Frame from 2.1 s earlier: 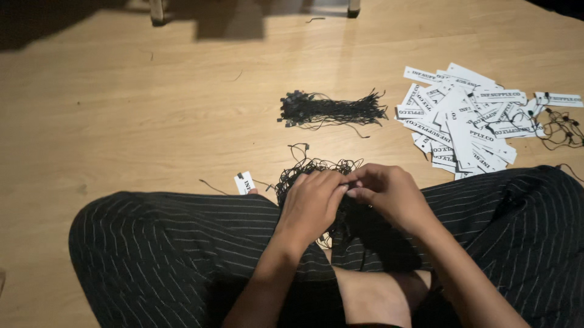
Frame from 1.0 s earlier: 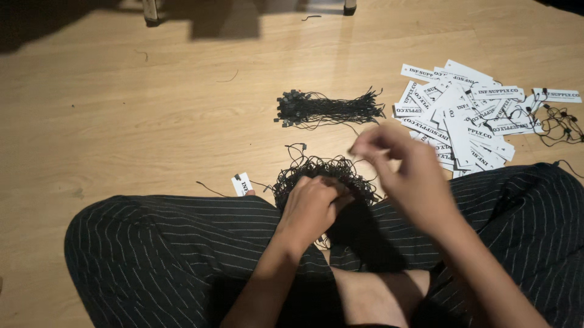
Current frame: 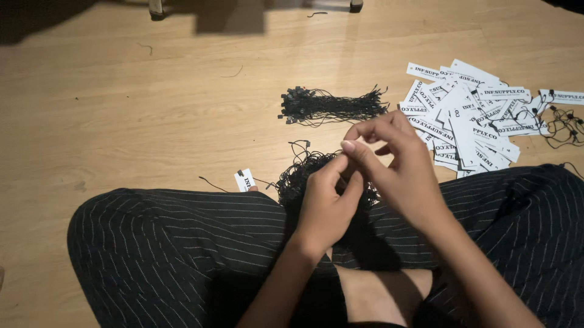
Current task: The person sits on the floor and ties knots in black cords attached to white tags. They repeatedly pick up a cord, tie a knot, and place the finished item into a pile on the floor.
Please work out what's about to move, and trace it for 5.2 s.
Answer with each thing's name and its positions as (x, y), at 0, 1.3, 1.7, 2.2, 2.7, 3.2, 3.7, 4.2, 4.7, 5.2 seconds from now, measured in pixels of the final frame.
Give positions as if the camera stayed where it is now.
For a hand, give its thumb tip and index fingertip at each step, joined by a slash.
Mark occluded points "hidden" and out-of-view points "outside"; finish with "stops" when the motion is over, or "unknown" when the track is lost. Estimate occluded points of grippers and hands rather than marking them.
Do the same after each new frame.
black cord with plastic clasp: (348, 155) (356, 143) (313, 151) (287, 136) (331, 138) (340, 112) (334, 104) hidden hidden hidden
left hand: (360, 170)/(367, 170) (358, 151)/(362, 170) (286, 120)/(311, 124) (251, 96)/(279, 101) (324, 117)/(341, 114) (293, 105)/(285, 108) (293, 108)/(279, 105) (332, 172)/(328, 170) (334, 168)/(332, 155) (335, 171)/(331, 156)
right hand: (347, 144)/(345, 143) (366, 129)/(350, 127) (334, 181)/(326, 180) (343, 182)/(341, 174) (338, 151)/(326, 160) (388, 115)/(397, 115) (378, 103)/(382, 100) (343, 176)/(341, 169) (342, 164)/(350, 139) (332, 168)/(334, 154)

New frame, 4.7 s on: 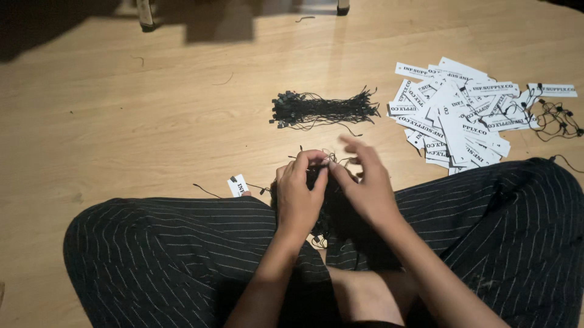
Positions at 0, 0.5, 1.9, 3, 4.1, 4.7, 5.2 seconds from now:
black cord with plastic clasp: hidden hidden (360, 173) hidden (366, 175) (361, 147) (339, 151)
left hand: (326, 171)/(323, 158) (326, 174)/(321, 159) (345, 180)/(335, 185) (326, 164)/(323, 176) (283, 150)/(294, 158) (295, 148)/(311, 154) (335, 128)/(350, 138)
right hand: (333, 166)/(341, 141) (323, 170)/(325, 157) (369, 114)/(371, 118) (376, 113)/(374, 113) (375, 166)/(377, 187) (393, 134)/(384, 131) (328, 189)/(323, 192)

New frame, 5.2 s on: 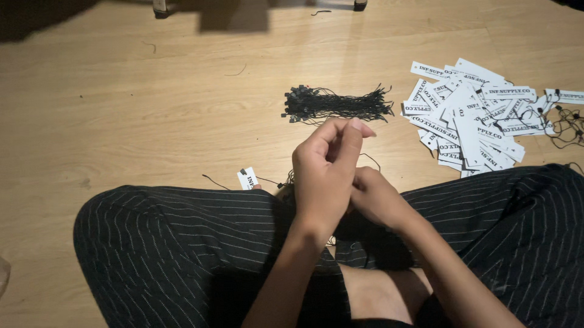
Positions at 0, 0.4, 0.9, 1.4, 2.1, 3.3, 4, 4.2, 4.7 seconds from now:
black cord with plastic clasp: (352, 147) (332, 150) (353, 156) (353, 155) (346, 147) (368, 154) (380, 138) (388, 136) (351, 140)
left hand: (357, 122)/(371, 133) (344, 155)/(303, 138) (341, 179)/(337, 171) (336, 177)/(338, 175) (348, 179)/(339, 169) (344, 172)/(339, 172) (335, 167)/(336, 175) (333, 176)/(329, 174) (344, 174)/(337, 187)
right hand: (337, 185)/(331, 188) (334, 161)/(329, 181) (366, 147)/(349, 148) (365, 146)/(351, 148) (359, 148)/(346, 152) (389, 143)/(374, 145) (414, 118)/(395, 122) (432, 118)/(412, 116) (365, 129)/(350, 132)

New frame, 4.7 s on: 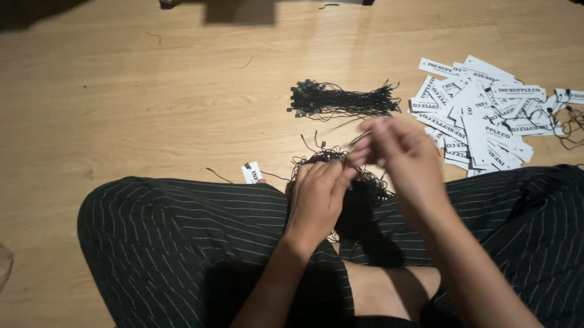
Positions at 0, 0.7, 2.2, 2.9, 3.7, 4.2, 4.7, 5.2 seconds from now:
black cord with plastic clasp: (360, 138) (349, 153) (351, 150) (384, 126) (334, 159) (356, 167) (331, 164) (333, 174)
left hand: (352, 171)/(344, 185) (354, 173)/(349, 148) (349, 167)/(350, 164) (283, 149)/(297, 143) (342, 165)/(351, 161) (349, 167)/(355, 170) (340, 161)/(347, 179) (311, 174)/(324, 179)
right hand: (375, 126)/(359, 130) (361, 141)/(349, 149) (356, 140)/(342, 147) (441, 98)/(436, 104) (335, 155)/(338, 140) (357, 143)/(365, 133) (335, 153)/(316, 160) (348, 172)/(345, 175)

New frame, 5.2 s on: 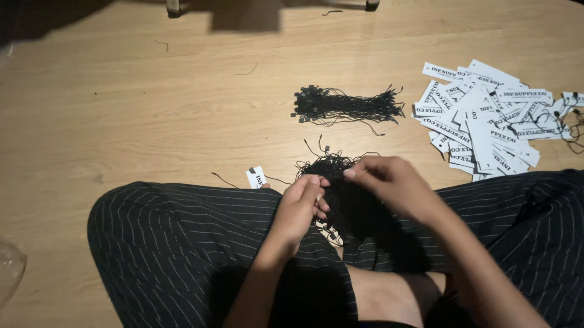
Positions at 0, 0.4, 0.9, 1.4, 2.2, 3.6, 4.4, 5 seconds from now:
black cord with plastic clasp: (336, 179) (343, 177) (347, 173) (364, 148) (351, 101) hidden hidden hidden
black cord with plastic clasp: hidden hidden hidden hidden hidden (361, 168) (361, 165) (369, 157)
left hand: (315, 178)/(327, 183) (307, 185)/(318, 190) (294, 179)/(305, 188) (306, 154)/(317, 164) (316, 108)/(306, 86) (350, 180)/(347, 167) (370, 175)/(359, 162) (327, 151)/(332, 155)
right hand: (351, 176)/(348, 180) (379, 169)/(385, 183) (398, 163)/(400, 174) (418, 142)/(419, 142) (393, 109)/(395, 90) (365, 178)/(365, 162) (365, 167)/(364, 159) (418, 180)/(409, 170)

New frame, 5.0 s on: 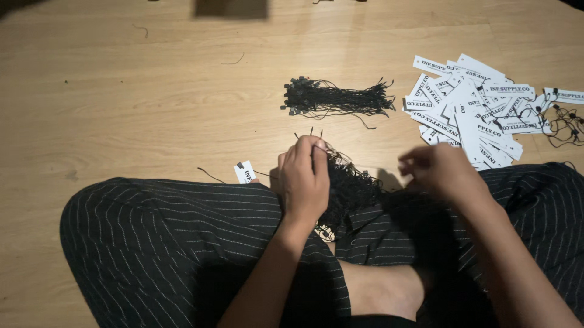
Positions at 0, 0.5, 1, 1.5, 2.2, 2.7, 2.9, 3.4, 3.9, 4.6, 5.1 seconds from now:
black cord with plastic clasp: (363, 152) (373, 144) (365, 145) (349, 159) (364, 151) (356, 153) (352, 153) (364, 147) (386, 130) (462, 25) (350, 161)
left hand: (319, 145)/(325, 150) (332, 192)/(347, 166) (343, 175)/(342, 169) (346, 161)/(340, 166) (341, 157)/(333, 162) (352, 169)/(358, 155) (353, 163)/(349, 170) (327, 148)/(326, 155) (351, 160)/(346, 132) (337, 172)/(336, 141) (355, 175)/(353, 179)
right hand: (409, 175)/(400, 165) (402, 125)/(390, 123) (385, 143)/(379, 144) (353, 171)/(354, 156) (380, 145)/(373, 153) (351, 159)/(349, 163) (355, 154)/(357, 157) (394, 143)/(404, 160) (449, 78)/(446, 117) (486, 68)/(500, 103) (351, 162)/(354, 170)

